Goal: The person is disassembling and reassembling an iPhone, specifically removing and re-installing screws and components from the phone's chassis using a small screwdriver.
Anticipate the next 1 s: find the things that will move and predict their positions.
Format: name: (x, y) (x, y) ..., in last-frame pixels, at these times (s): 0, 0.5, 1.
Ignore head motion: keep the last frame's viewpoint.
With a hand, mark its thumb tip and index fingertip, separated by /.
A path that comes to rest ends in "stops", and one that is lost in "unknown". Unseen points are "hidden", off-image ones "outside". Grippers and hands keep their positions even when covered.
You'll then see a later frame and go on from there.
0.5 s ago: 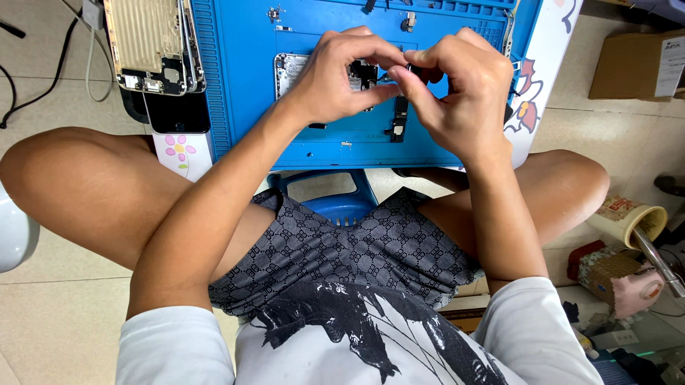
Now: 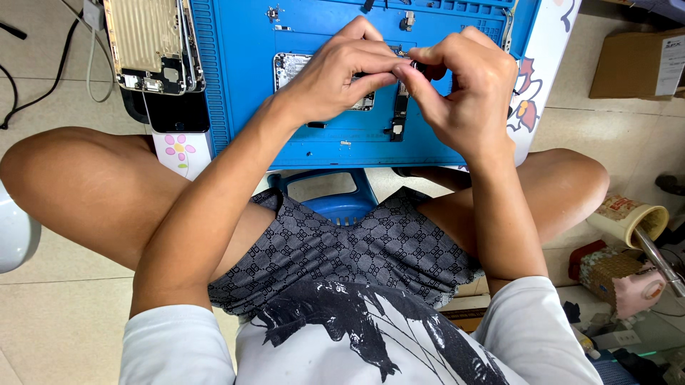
small blue-grey screwdriver: (410, 66) (409, 70) (469, 50)
left hand: (401, 79)/(411, 79) (349, 116)/(357, 56) (350, 110)/(359, 62)
right hand: (399, 59)/(417, 67) (407, 60)/(418, 62) (490, 38)/(503, 6)

